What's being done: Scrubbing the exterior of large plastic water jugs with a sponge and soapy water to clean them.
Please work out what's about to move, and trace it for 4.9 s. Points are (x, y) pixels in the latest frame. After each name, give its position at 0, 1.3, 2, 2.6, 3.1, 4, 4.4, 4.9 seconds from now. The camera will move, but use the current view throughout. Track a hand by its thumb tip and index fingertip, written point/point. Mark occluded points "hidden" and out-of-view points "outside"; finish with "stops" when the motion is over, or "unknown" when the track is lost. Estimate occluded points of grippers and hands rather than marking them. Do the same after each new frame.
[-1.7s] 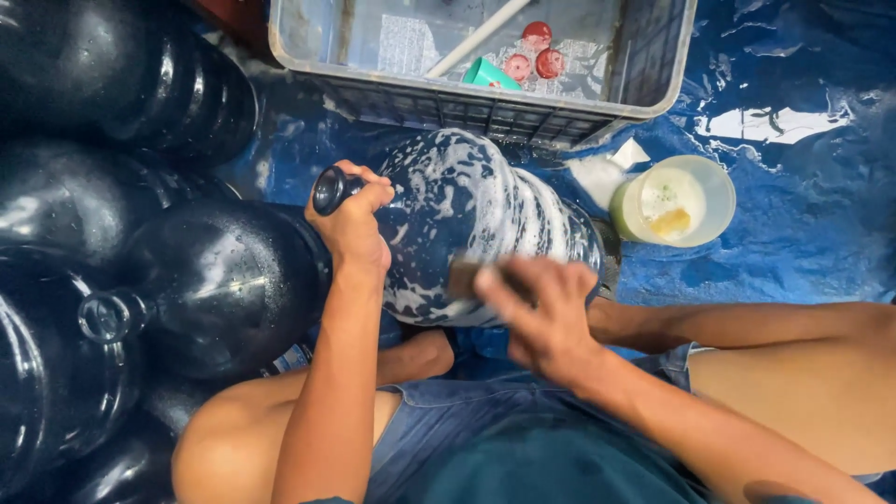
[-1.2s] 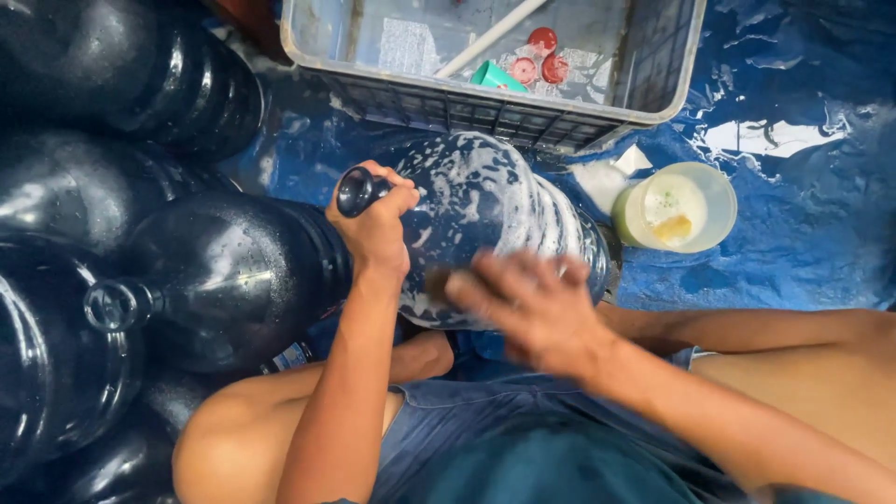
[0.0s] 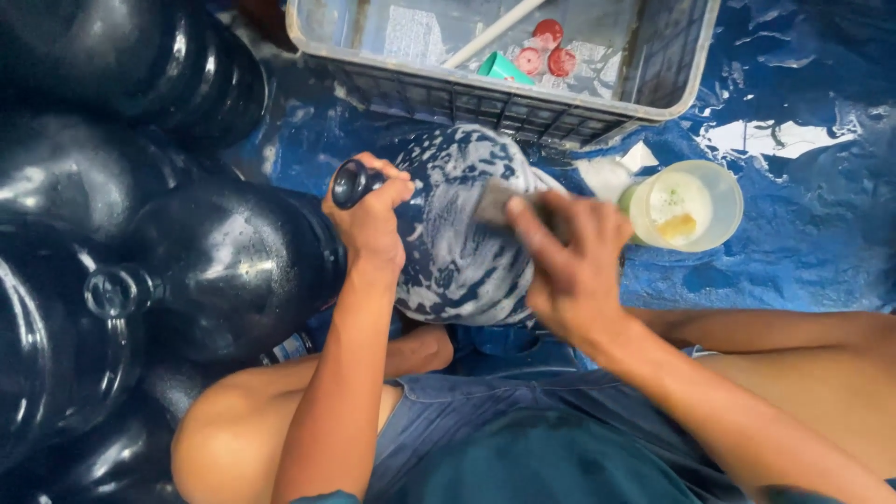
soapy blue plastic water jug: (469, 227) (487, 243) (456, 221) (465, 239) (468, 217) (470, 229) (475, 229) (483, 240)
dark scrubbing sponge: (507, 207) (681, 195) (581, 202) (545, 203) (528, 225) (528, 186) (546, 180) (530, 178)
left hand: (411, 189)/(383, 169) (406, 240)/(375, 200) (353, 161)/(319, 163) (374, 204)/(338, 185) (352, 165)/(315, 175) (376, 194)/(338, 181) (382, 191)/(343, 182) (413, 209)/(374, 181)
right hand: (542, 242)/(499, 199) (693, 199)/(700, 198) (587, 235)/(585, 205) (544, 235)/(545, 196) (517, 259)/(525, 210) (529, 221)/(527, 176) (545, 205)/(549, 174) (538, 193)/(526, 168)

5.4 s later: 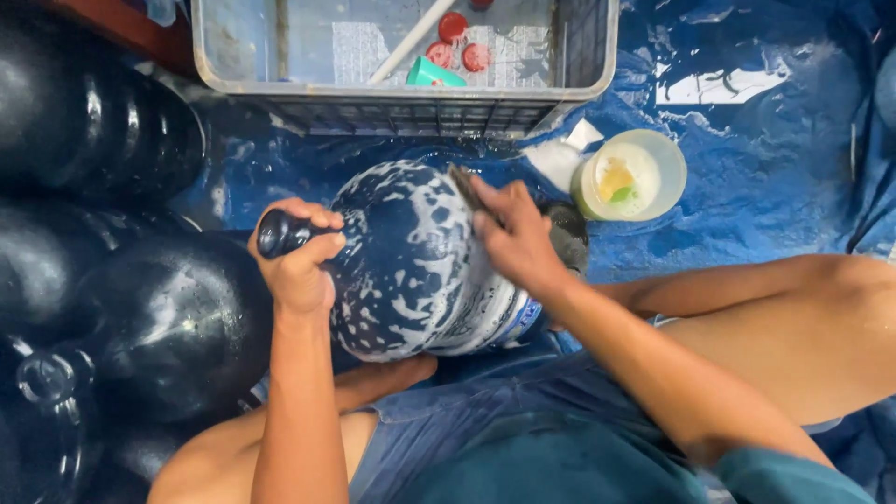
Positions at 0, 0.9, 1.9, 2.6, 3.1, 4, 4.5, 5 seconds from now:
soapy blue plastic water jug: (423, 259) (430, 254) (422, 242) (433, 253) (430, 256) (426, 244) (423, 245) (422, 237)
dark scrubbing sponge: (468, 190) (620, 158) (490, 197) (477, 191) (508, 215) (485, 231) (529, 227) (507, 239)
left hand: (349, 244)/(306, 219) (337, 203)/(292, 197) (314, 212)/(276, 207) (351, 230)/(310, 213) (353, 229)/(313, 205) (322, 212)/(282, 193) (331, 234)/(286, 203) (324, 215)/(276, 208)
right hand: (479, 222)/(472, 183) (617, 169)/(644, 160) (489, 232)/(492, 184) (483, 213)/(479, 181) (519, 243)/(518, 200) (508, 261)/(489, 229) (528, 257)/(532, 218) (500, 267)/(507, 224)

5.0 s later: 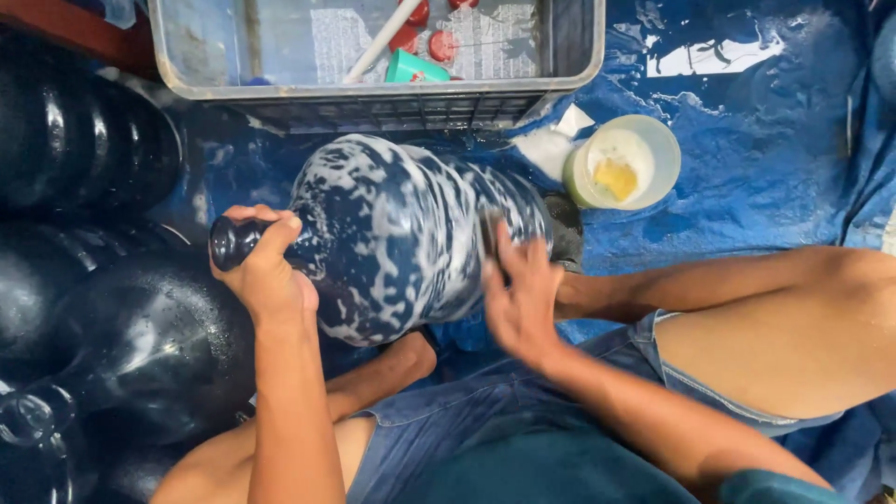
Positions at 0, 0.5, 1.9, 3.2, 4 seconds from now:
soapy blue plastic water jug: (406, 238) (404, 246) (403, 242) (411, 238) (396, 221)
dark scrubbing sponge: (494, 235) (496, 239) (512, 210) (571, 165) (510, 147)
left hand: (303, 221)/(252, 217) (300, 225)/(254, 214) (307, 215)/(259, 207) (310, 216)/(261, 198) (272, 202)/(222, 204)
right hand: (487, 265)/(493, 220) (512, 265)/(500, 229) (520, 237)/(515, 198) (565, 181)/(590, 166) (529, 182)/(521, 152)

